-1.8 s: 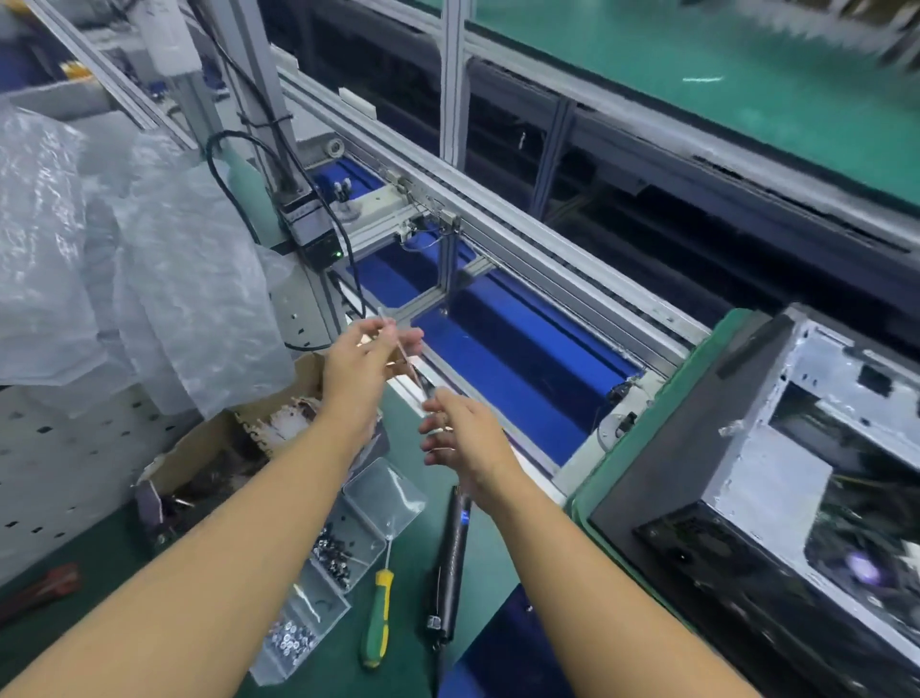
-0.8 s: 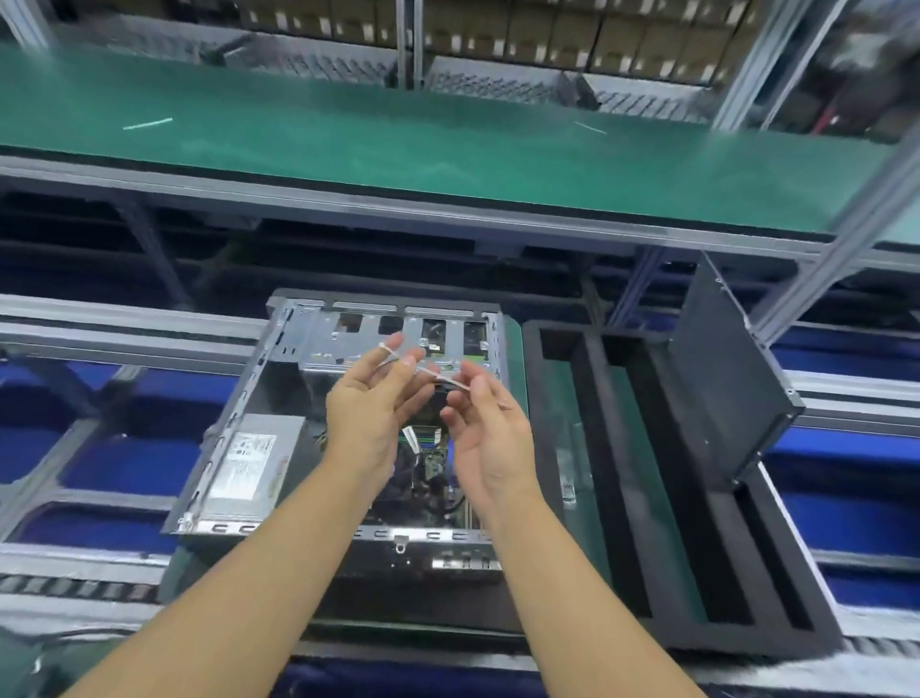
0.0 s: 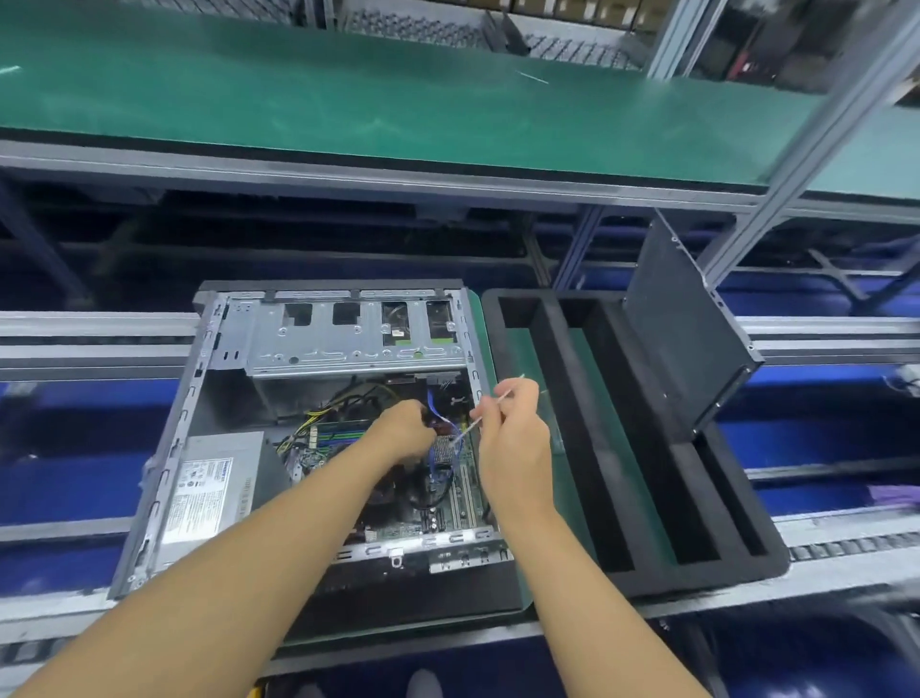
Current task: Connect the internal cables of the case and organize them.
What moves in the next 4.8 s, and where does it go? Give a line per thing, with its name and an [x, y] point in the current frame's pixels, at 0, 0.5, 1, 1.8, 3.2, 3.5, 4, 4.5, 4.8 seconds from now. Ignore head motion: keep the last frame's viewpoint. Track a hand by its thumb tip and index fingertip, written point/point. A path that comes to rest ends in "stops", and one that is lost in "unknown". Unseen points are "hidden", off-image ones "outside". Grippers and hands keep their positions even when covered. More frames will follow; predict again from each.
white zip tie: [480, 419] [451, 428] [426, 436] [429, 418] [430, 423] [427, 421] [431, 424] [442, 427] [451, 427]
blue cable bundle: [436, 435] [430, 425] [435, 434] [418, 445] [422, 446] [419, 446] [420, 451] [439, 439] [442, 445]
left hand: [431, 430]/[431, 424] [424, 439]/[429, 444] [407, 439]/[416, 436] [430, 420]/[424, 412] [426, 420]/[437, 427] [427, 423]/[436, 425] [434, 430]/[434, 420] [432, 435]/[436, 432] [439, 442]/[434, 442]
right hand: [493, 398]/[493, 400] [464, 438]/[459, 419] [436, 453]/[423, 457] [446, 421]/[437, 418] [440, 425]/[425, 418] [435, 428]/[430, 421] [437, 426]/[428, 424] [462, 419]/[451, 428] [481, 414]/[466, 421]

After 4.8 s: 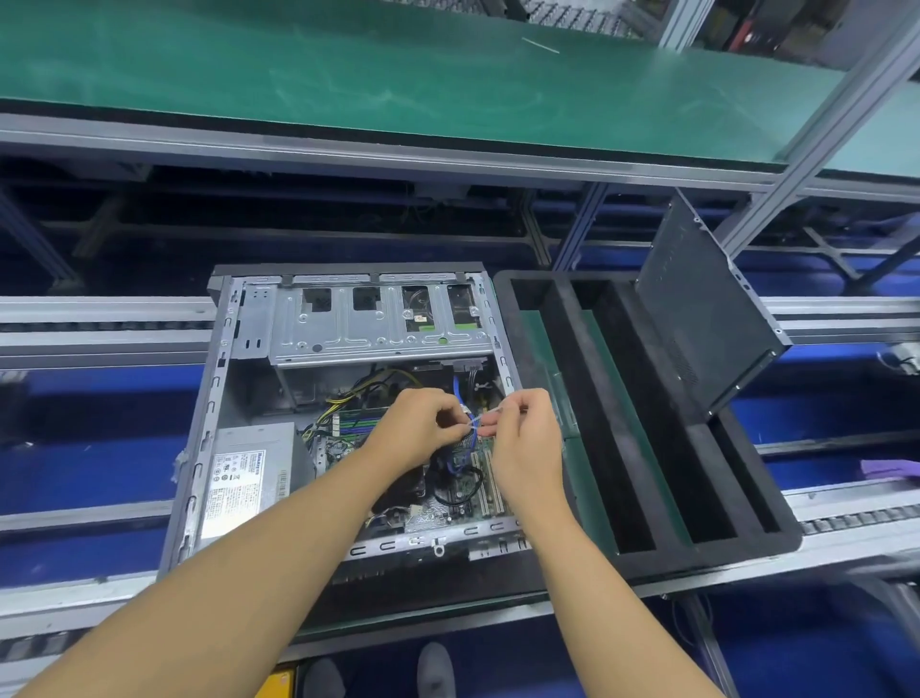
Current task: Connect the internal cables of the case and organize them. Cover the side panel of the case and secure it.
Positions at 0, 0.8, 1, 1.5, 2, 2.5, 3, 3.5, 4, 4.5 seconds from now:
white zip tie: [486, 414] [481, 416] [477, 424] [474, 429] [479, 430] [483, 430] stops
blue cable bundle: [470, 432] [468, 417] [468, 416] [470, 418] [458, 392] [459, 398] [458, 406] stops
left hand: [468, 428]/[463, 429] [490, 421]/[470, 431] [480, 423]/[462, 427] [464, 429]/[470, 429] [497, 429]/[467, 429] [462, 402]/[444, 419] [315, 389]/[335, 387] outside outside unknown
right hand: [514, 401]/[501, 408] [507, 405]/[495, 411] [498, 420]/[498, 430] [494, 474]/[486, 448] [470, 489]/[465, 468] [443, 456]/[448, 441] [320, 419]/[310, 411] [32, 518]/outside outside unknown

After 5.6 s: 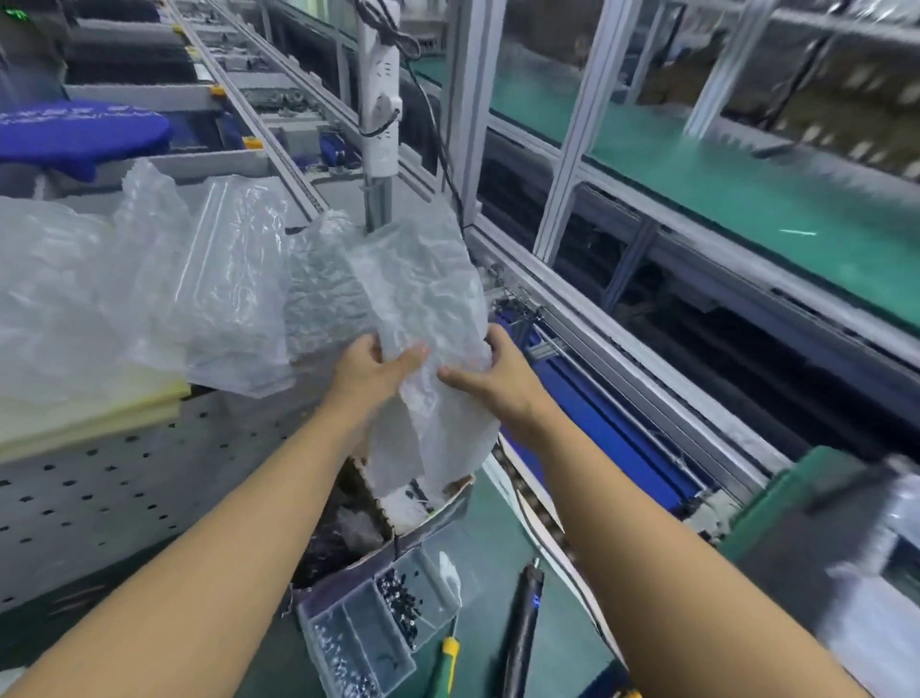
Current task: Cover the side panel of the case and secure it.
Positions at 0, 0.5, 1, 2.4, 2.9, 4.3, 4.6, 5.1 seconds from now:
translucent plastic bag: [424, 345] [715, 495] outside outside outside outside outside outside
left hand: [429, 341]/[410, 345] [730, 468]/[732, 434] outside outside outside outside outside outside
right hand: [436, 368]/[456, 340] [768, 502]/[763, 455] outside outside outside outside outside outside

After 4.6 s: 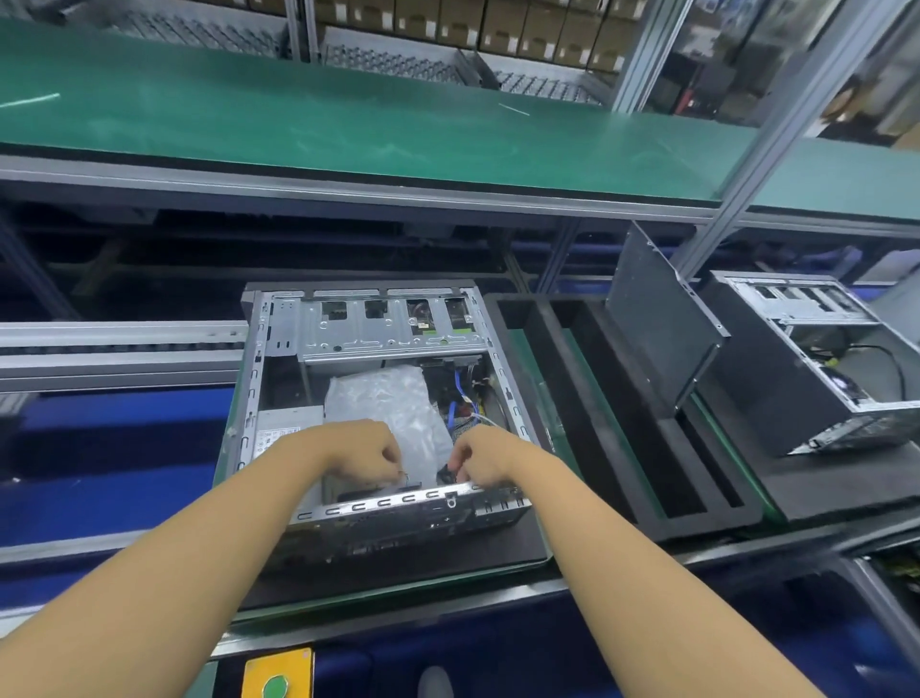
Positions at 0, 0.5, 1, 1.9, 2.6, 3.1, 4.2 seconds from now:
translucent plastic bag: [385, 417] [377, 406] [366, 402] stops
black cable with connector: [446, 474] [450, 441] [444, 448] [448, 428] [426, 463] [458, 441] [445, 449]
left hand: [395, 469]/[394, 487] [414, 453]/[417, 440] [408, 416]/[400, 427] [407, 404]/[395, 424] [418, 404]/[405, 423] [429, 410]/[414, 429] [430, 413]/[414, 430]
right hand: [481, 465]/[456, 473] [473, 489]/[453, 494] [459, 507]/[444, 504] [388, 487]/[358, 488] [426, 467]/[420, 474] [460, 486]/[466, 489] [456, 478]/[449, 483]

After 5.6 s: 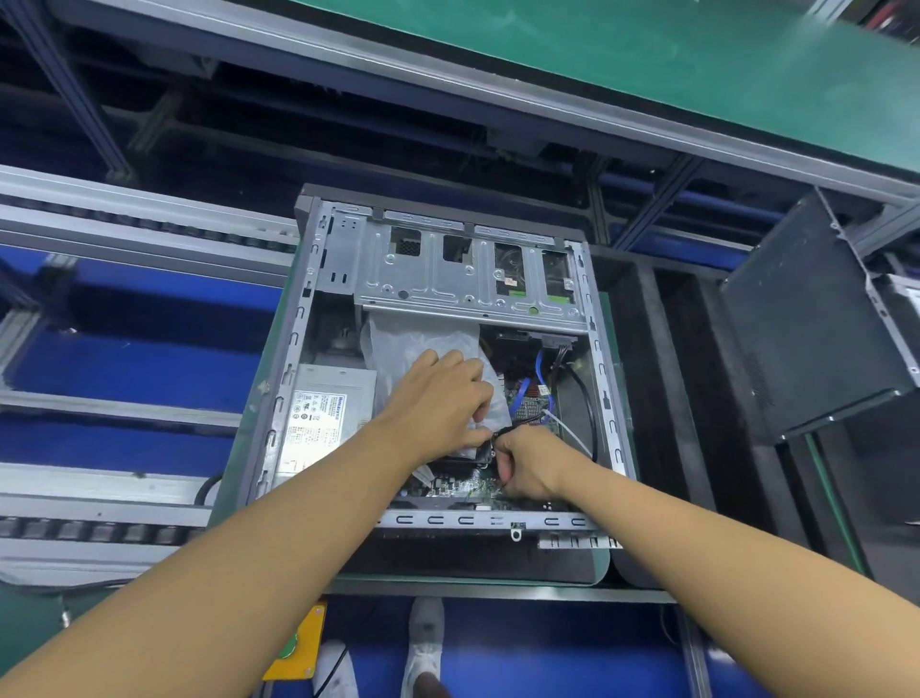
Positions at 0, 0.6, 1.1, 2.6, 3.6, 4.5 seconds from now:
translucent plastic bag: [424, 370] [425, 369] [424, 370] [449, 395] stops
dark gray side panel: [816, 319] [816, 319] [816, 319] hidden [849, 295] [790, 183]
black cable with connector: [500, 433] [503, 432] [499, 435] [511, 452] hidden hidden
left hand: [493, 428]/[480, 415] [494, 427]/[480, 414] [495, 428]/[479, 416] [393, 413]/[414, 368] [731, 375]/[750, 348] [735, 204]/[676, 225]
right hand: [510, 487]/[507, 481] [507, 495]/[505, 480] [503, 489]/[505, 483] [538, 474]/[526, 417] [865, 348]/[913, 342] outside

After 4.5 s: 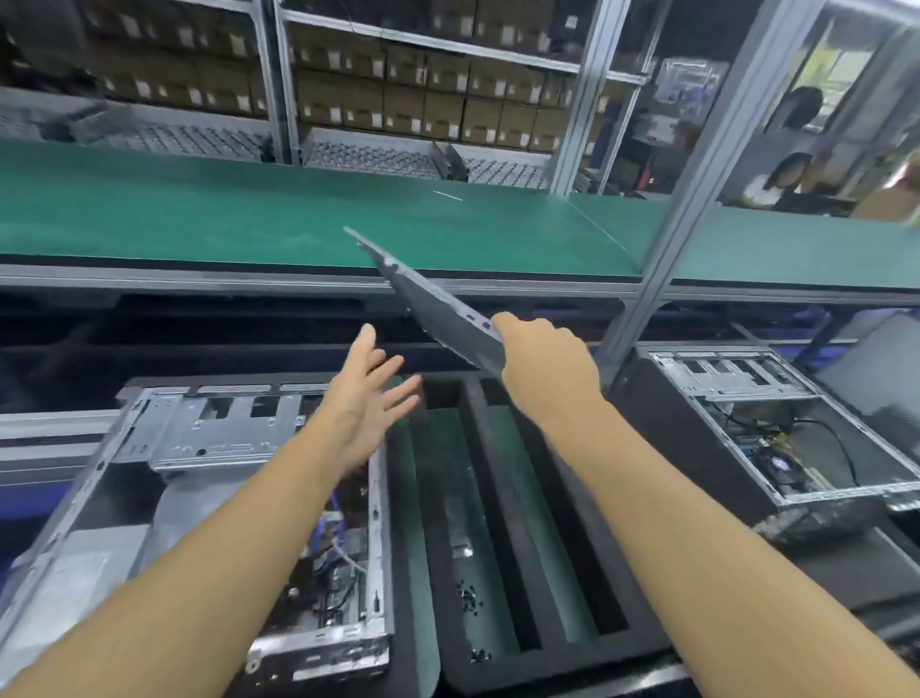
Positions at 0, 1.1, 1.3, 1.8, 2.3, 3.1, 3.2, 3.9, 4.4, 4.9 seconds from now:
dark gray side panel: [438, 309] [157, 560] [168, 555] [177, 550] [172, 556] [187, 522] [188, 521] [183, 528] [195, 527] [236, 515]
left hand: [373, 333]/[382, 350] outside [46, 629]/[31, 575] outside/[70, 568] outside/[77, 571] [127, 665]/[118, 526] [130, 659]/[118, 527] [122, 661]/[130, 537] [264, 633]/[284, 532] [399, 524]/[396, 523]
right hand: [525, 352]/[512, 340] [310, 652]/[317, 577] [275, 672]/[316, 552] [275, 674]/[308, 553] [278, 676]/[311, 563] [264, 642]/[314, 522] [265, 639]/[314, 520] [287, 629]/[316, 524] [292, 627]/[318, 527] [497, 544]/[481, 536]

